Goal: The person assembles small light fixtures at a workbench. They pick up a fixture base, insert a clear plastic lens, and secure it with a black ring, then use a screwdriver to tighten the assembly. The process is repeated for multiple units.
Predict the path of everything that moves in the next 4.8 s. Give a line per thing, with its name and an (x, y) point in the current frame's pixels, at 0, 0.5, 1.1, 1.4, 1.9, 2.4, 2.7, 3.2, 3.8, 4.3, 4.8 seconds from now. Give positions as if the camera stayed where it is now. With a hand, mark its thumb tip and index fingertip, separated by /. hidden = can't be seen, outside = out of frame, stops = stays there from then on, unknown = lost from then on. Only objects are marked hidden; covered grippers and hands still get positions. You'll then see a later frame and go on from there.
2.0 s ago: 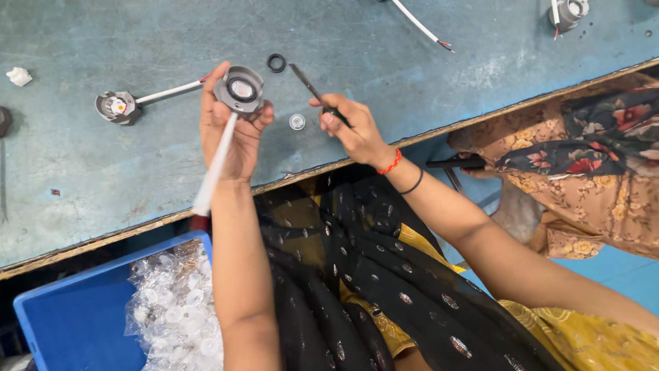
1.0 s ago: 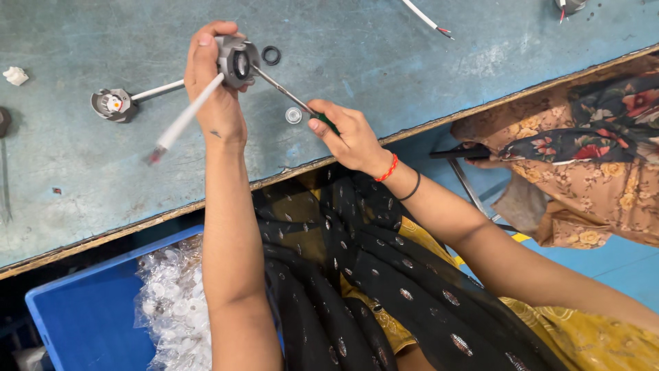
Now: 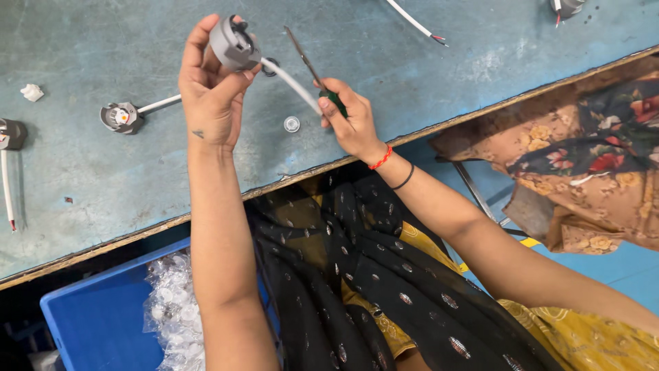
grey light fixture with white cable: (235, 43) (206, 57) (231, 70) (238, 70) (234, 68) (242, 67) (248, 69) (223, 48) (252, 123) (276, 129) (279, 123)
green-handled screwdriver: (322, 89) (317, 96) (316, 98) (313, 100) (314, 100) (309, 97) (307, 96) (315, 82) (374, 75) stops
left hand: (250, 73)/(214, 17) (224, 62)/(182, 20) (255, 87)/(220, 40) (255, 88)/(232, 43) (253, 90)/(231, 34) (248, 95)/(239, 28) (253, 97)/(254, 26) (240, 84)/(218, 13) (269, 142)/(240, 98) (294, 148)/(272, 102) (298, 141)/(274, 100)
right hand: (321, 101)/(316, 85) (315, 104)/(317, 89) (315, 107)/(315, 95) (309, 104)/(310, 96) (308, 104)/(306, 94) (304, 105)/(302, 91) (304, 105)/(299, 91) (310, 94)/(302, 79) (371, 75)/(371, 56) (291, 133)/(279, 125) (296, 133)/(289, 122)

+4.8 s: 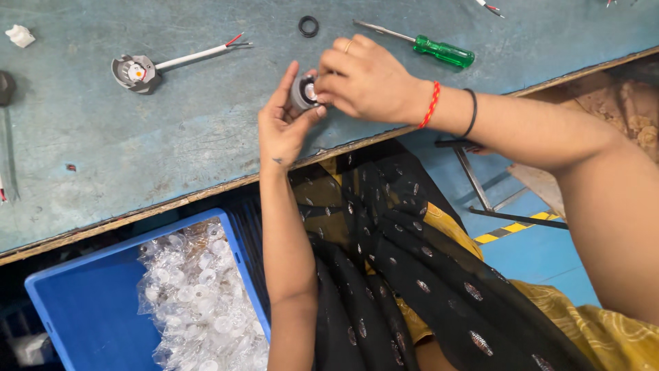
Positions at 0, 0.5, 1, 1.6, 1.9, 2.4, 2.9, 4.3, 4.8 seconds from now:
grey light fixture with white cable: (307, 92) (313, 97) (311, 94) (312, 97) (310, 94) (314, 96) (313, 87) (296, 106) (303, 107)
left hand: (324, 113)/(299, 64) (326, 117)/(305, 65) (324, 115)/(304, 65) (326, 115)/(308, 69) (323, 112)/(302, 65) (329, 113)/(308, 67) (326, 103)/(302, 59) (257, 92)/(309, 89) (261, 94)/(314, 91)
right hand: (327, 104)/(322, 91) (334, 104)/(318, 89) (333, 104)/(321, 95) (337, 102)/(321, 92) (329, 105)/(320, 87) (335, 105)/(322, 88) (334, 98)/(325, 80) (318, 121)/(302, 103) (314, 118)/(303, 97)

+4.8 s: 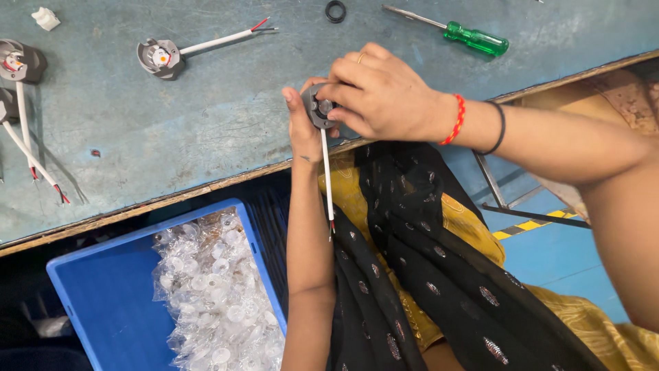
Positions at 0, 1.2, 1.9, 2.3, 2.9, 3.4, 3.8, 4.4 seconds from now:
grey light fixture with white cable: (323, 106) (373, 217) (370, 196) (336, 164) (345, 162) (319, 125) (264, 100) (286, 13)
green-handled screwdriver: (453, 31) (453, 31) (453, 31) (453, 31) (453, 31) (453, 31) (404, 59) (360, 76)
left hand: (281, 93)/(334, 88) (336, 252)/(349, 176) (340, 228)/(350, 159) (296, 168)/(331, 133) (305, 151)/(340, 138) (296, 117)/(310, 99) (224, 84)/(261, 69) outside
right hand: (336, 119)/(326, 98) (417, 241)/(422, 221) (409, 214)/(413, 199) (383, 178)/(378, 154) (355, 179)/(348, 155) (405, 72)/(407, 52) (400, 68)/(392, 46) (347, 90)/(342, 53)

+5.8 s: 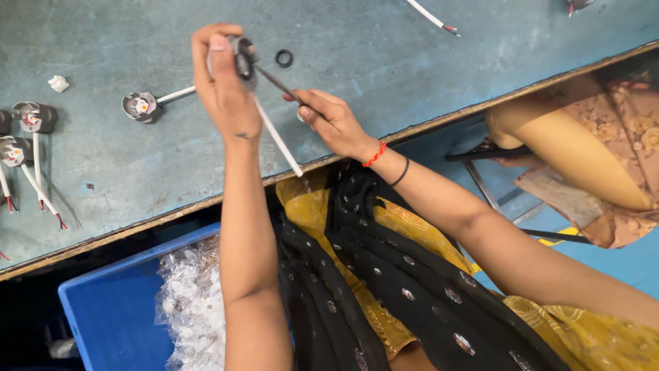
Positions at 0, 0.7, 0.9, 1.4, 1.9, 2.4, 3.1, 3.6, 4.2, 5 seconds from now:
grey light fixture with white cable: (241, 62) (201, 92) (217, 121) (244, 139) (257, 134) (269, 132) (267, 143) (269, 138) (204, 187) (343, 25)
green-handled screwdriver: (299, 101) (308, 99) (355, 67) (368, 64) stops
left hand: (214, 37)/(233, 33) (164, 76)/(205, 59) (200, 101)/(241, 87) (242, 114)/(295, 107) (253, 115)/(296, 105) (254, 112)/(299, 107) (260, 107)/(309, 109) (256, 112)/(300, 106) (233, 129)/(281, 125) (264, 120)/(253, 107)
right hand: (299, 108)/(286, 93) (311, 109)/(303, 88) (356, 76)/(355, 60) (312, 142)/(303, 122) (305, 141)/(301, 118) (313, 141)/(303, 117) (320, 146)/(302, 118) (307, 142)/(299, 120) (350, 129)/(348, 115) (357, 27)/(358, 21)

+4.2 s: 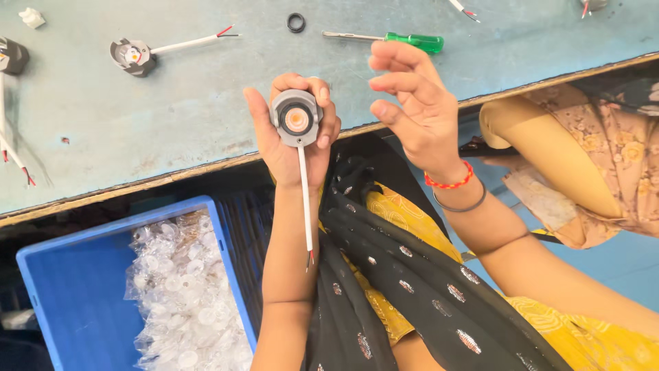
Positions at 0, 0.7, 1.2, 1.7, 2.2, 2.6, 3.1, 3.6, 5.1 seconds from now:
grey light fixture with white cable: (297, 117) (372, 2) hidden hidden hidden hidden outside stops
green-handled screwdriver: (390, 40) (390, 40) (390, 40) (390, 40) (390, 40) (390, 40) (367, 23) (418, 24) (418, 24)
grey light fixture with white cable: (133, 57) (133, 57) (133, 57) (133, 57) (133, 57) (133, 57) (133, 57) (146, 68) (321, 79)
clear plastic lens: (293, 99) (293, 99) (293, 99) (293, 99) (293, 99) (293, 99) (293, 99) (293, 99) (338, 56)
left hand: (246, 94)/(302, 96) (269, 94)/(257, 80) (215, 114)/(213, 116) (222, 111)/(220, 115) (228, 109)/(227, 113) (231, 111)/(229, 114) (217, 37)/(214, 30) (180, 67)/(116, 49) (324, 107)/(317, 62)
right hand: (373, 110)/(374, 94) (370, 15)/(371, 9) unknown

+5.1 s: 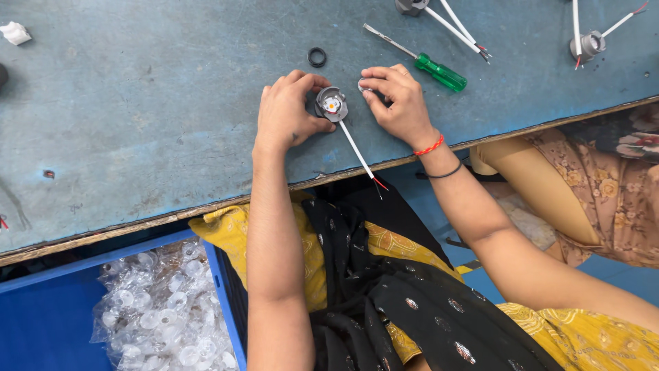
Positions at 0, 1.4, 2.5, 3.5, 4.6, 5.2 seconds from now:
black ring: (317, 57) (317, 57) (338, 83) (328, 106) stops
clear plastic lens: (364, 87) (331, 105) stops
right hand: (364, 94)/(362, 85) (349, 119)/(336, 104) (351, 91)/(343, 71) (344, 118)/(330, 98) (342, 113)/(337, 93) (347, 107)/(331, 99)

